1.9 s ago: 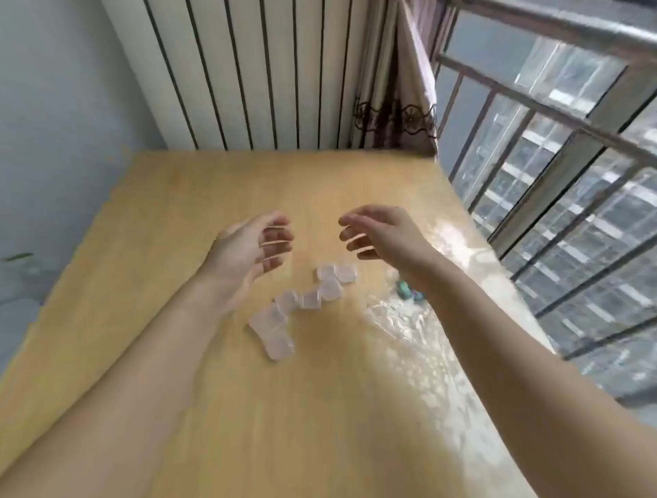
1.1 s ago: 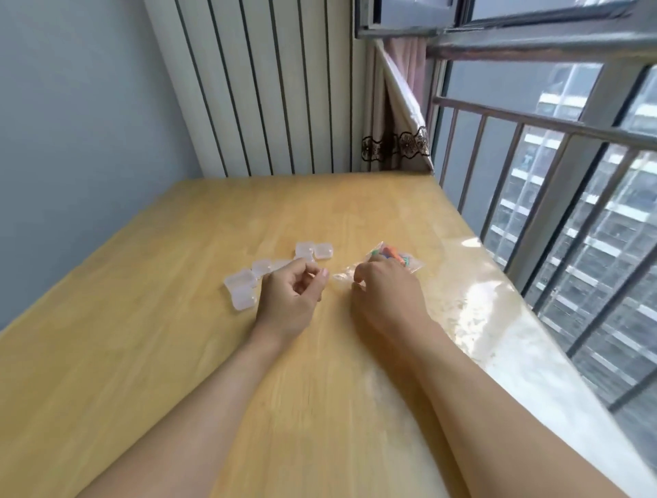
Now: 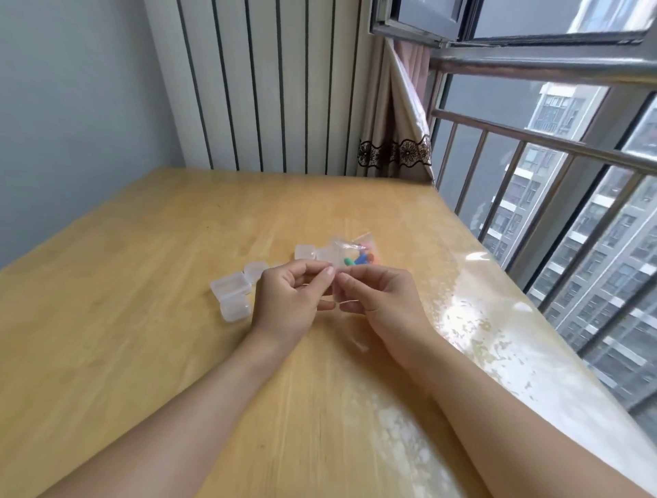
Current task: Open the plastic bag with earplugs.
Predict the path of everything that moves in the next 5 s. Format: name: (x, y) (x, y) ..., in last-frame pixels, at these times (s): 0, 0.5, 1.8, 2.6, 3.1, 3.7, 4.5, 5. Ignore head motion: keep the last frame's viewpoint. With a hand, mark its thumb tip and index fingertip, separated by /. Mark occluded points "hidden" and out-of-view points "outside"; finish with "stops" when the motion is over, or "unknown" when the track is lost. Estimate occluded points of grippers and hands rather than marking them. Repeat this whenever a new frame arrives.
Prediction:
clear plastic bag of earplugs: (351, 257) (355, 258) (353, 265) (353, 268) (355, 268) (350, 275) (345, 285) (357, 291)
left hand: (331, 271)/(335, 269) (334, 272)/(345, 282) (345, 282)/(355, 292) (341, 283)/(344, 287) (352, 285)/(347, 294) (346, 286)/(349, 298) (331, 285)/(331, 305) (333, 294)/(320, 314)
right hand: (341, 278)/(330, 282) (334, 284)/(336, 292) (342, 293)/(347, 302) (346, 289)/(345, 292) (345, 299)/(346, 303) (352, 295)/(355, 293) (362, 262)/(366, 269) (386, 253)/(379, 268)

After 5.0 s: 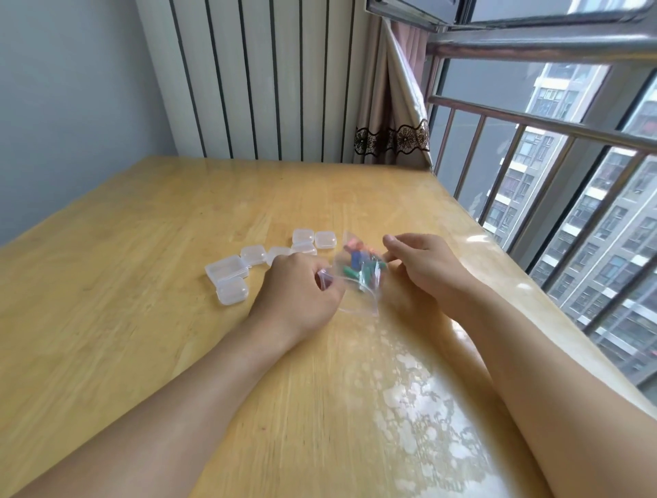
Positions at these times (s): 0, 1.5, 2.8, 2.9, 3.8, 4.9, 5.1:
clear plastic bag of earplugs: (358, 271) (381, 260) (383, 262) (383, 262) (383, 262) (383, 272) (381, 275)
left hand: (333, 276)/(320, 297) (333, 282)/(337, 268) (328, 264)/(338, 263) (329, 261)/(338, 259) (362, 293)/(368, 260) (349, 289)/(351, 282) (346, 286)/(351, 282)
right hand: (386, 234)/(379, 250) (415, 219)/(412, 220) (335, 325)/(342, 326) (337, 328)/(343, 313) (387, 301)/(396, 293) (409, 232)/(406, 235) (401, 224)/(414, 229)

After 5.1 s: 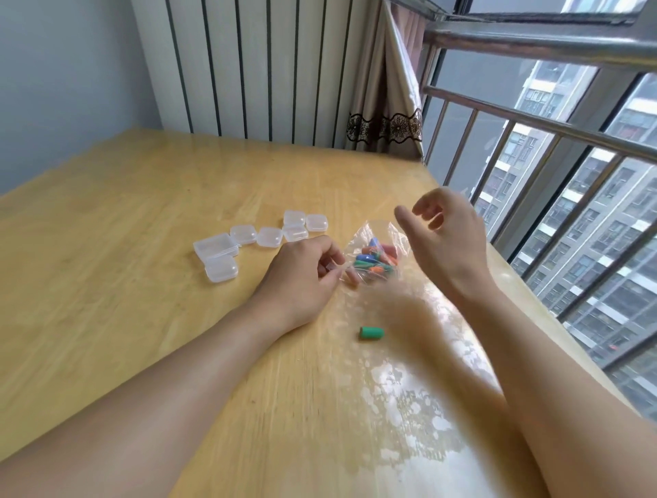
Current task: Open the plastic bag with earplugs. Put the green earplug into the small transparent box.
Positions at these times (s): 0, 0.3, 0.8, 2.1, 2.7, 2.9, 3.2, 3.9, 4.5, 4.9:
clear plastic bag of earplugs: (374, 257) (376, 255) (368, 251) (375, 232) stops
rectangular transparent box: (216, 247) (216, 247) (216, 247) (216, 247) (211, 223) (257, 239) (313, 248) (330, 248) (327, 252) (325, 263)
small square transparent box: (221, 268) (221, 268) (221, 268) (229, 269) (262, 260) stops
green earplug: (371, 333) (368, 351) (382, 270) (369, 275) stops
left hand: (337, 268)/(342, 264) (344, 265)/(341, 265) (341, 263)/(340, 268) (227, 269)/(216, 221) (227, 222)/(214, 211) (265, 253)/(257, 230) (308, 219)/(314, 233) (341, 259)/(339, 239) (340, 262)/(341, 248) (336, 291)/(333, 275)
right hand: (395, 209)/(407, 215) (366, 359)/(363, 342) (357, 278)/(369, 268) (213, 279)/(228, 250) (250, 268)/(258, 232) (272, 267)/(276, 217) (304, 274)/(305, 237) (337, 226)/(328, 254) (339, 254)/(331, 259) (335, 264)/(334, 275)

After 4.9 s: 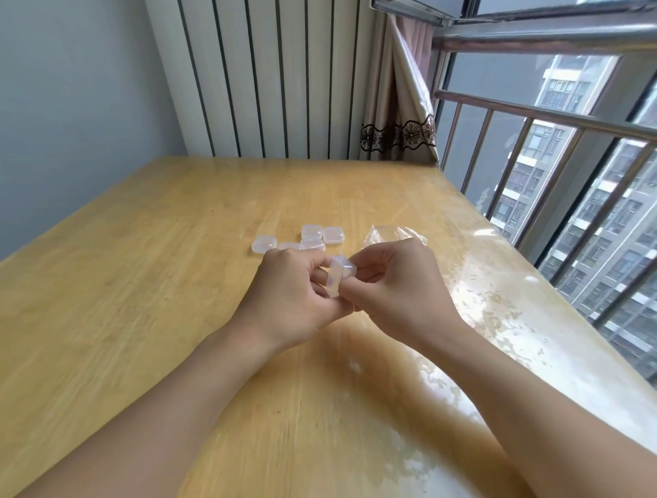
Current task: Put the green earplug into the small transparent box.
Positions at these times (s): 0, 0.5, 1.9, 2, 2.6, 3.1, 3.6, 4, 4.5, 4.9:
clear plastic bag of earplugs: (394, 237) (394, 237) (394, 237) (394, 237) (394, 237) (394, 237) (390, 257) (377, 258) stops
rectangular transparent box: (340, 275) (335, 263) (319, 247) (327, 248) (318, 281) (325, 296) (316, 293) (309, 290) (301, 287) (301, 287)
left hand: (354, 302)/(349, 286) (350, 271)/(338, 250) (329, 238)/(324, 239) (333, 243)/(328, 245) (343, 292)/(339, 259) (342, 283)/(331, 260) (376, 277)/(376, 275) (361, 268)/(362, 281) (371, 276)/(376, 261) (371, 277)/(378, 255)
right hand: (351, 275)/(350, 286) (345, 267)/(340, 267) (324, 266)/(345, 251) (339, 253)/(356, 240) (379, 232)/(374, 228) (379, 277)/(384, 291) (395, 267)/(385, 276) (391, 267)/(374, 268) (404, 267)/(377, 264) (380, 270)/(378, 271)

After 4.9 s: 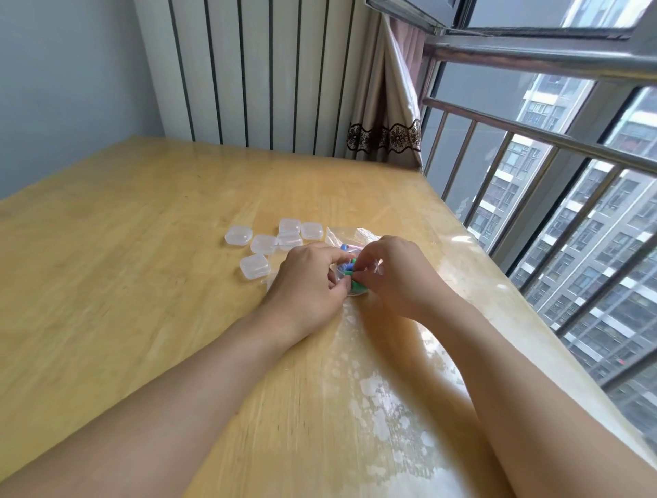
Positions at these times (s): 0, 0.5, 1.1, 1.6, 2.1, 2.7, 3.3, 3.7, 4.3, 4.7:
rectangular transparent box: (271, 280) (271, 280) (282, 286) (292, 292) (312, 307) (316, 304) (317, 307) (320, 312) (321, 289) (326, 267)
green earplug: (357, 286) (358, 290) (354, 247) (324, 269) (311, 295) (326, 297) (322, 303) (325, 315) (327, 289) (337, 270)
green earplug: (353, 273) (359, 282) (342, 250) (313, 277) (300, 302) (306, 307) (313, 309) (310, 318) (316, 291) (321, 269)
left hand: (347, 276)/(355, 254) (346, 277)/(353, 256) (326, 260)/(331, 243) (278, 270)/(276, 277) (302, 283)/(294, 291) (308, 289)/(306, 293) (317, 289)/(310, 295) (305, 306)/(321, 283) (320, 302)/(323, 276) (318, 278)/(321, 259)
right hand: (357, 270)/(354, 270) (358, 291)/(359, 279) (345, 263)/(343, 262) (318, 285)/(326, 294) (312, 313)/(341, 319) (339, 290)/(301, 281) (346, 264)/(351, 256) (340, 279)/(331, 276) (334, 314)/(321, 274) (327, 277)/(322, 257)

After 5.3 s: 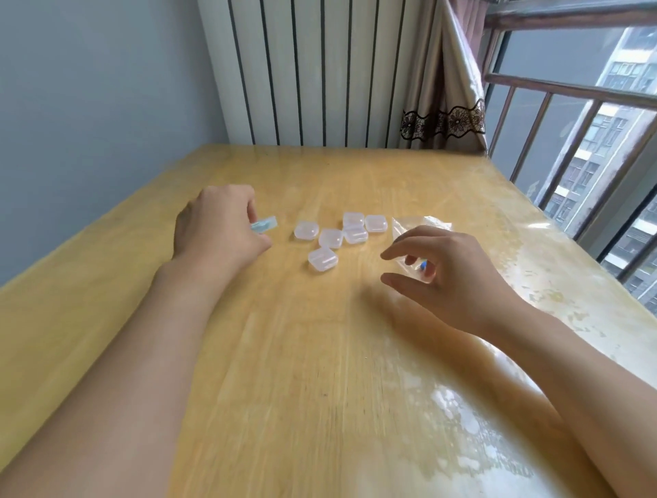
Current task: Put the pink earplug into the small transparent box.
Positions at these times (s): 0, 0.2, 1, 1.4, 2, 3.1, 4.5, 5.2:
clear plastic bag of earplugs: (419, 241) (419, 241) (419, 241) (419, 241) (419, 241) (430, 245) (431, 250) (426, 251)
rectangular transparent box: (263, 225) (252, 243) (249, 250) stops
small square transparent box: (322, 260) (322, 260) (414, 263) (400, 248) (396, 253) hidden hidden hidden
green earplug: (270, 223) (266, 227) (252, 244) stops
green earplug: (259, 226) (256, 231) (243, 251) stops
left hand: (258, 234)/(253, 223) (247, 259)/(241, 248) (417, 255)/(421, 271) (411, 262)/(406, 232) (406, 267)/(403, 239) (423, 296)/(429, 263) (422, 252)/(430, 248) (420, 250)/(410, 254)
right hand: (384, 279)/(383, 259) (391, 283)/(387, 265) (413, 274)/(414, 262) (415, 270)/(411, 274) (407, 254)/(403, 264) (422, 267)/(422, 250) (420, 264)/(424, 250) (418, 263)/(435, 247)

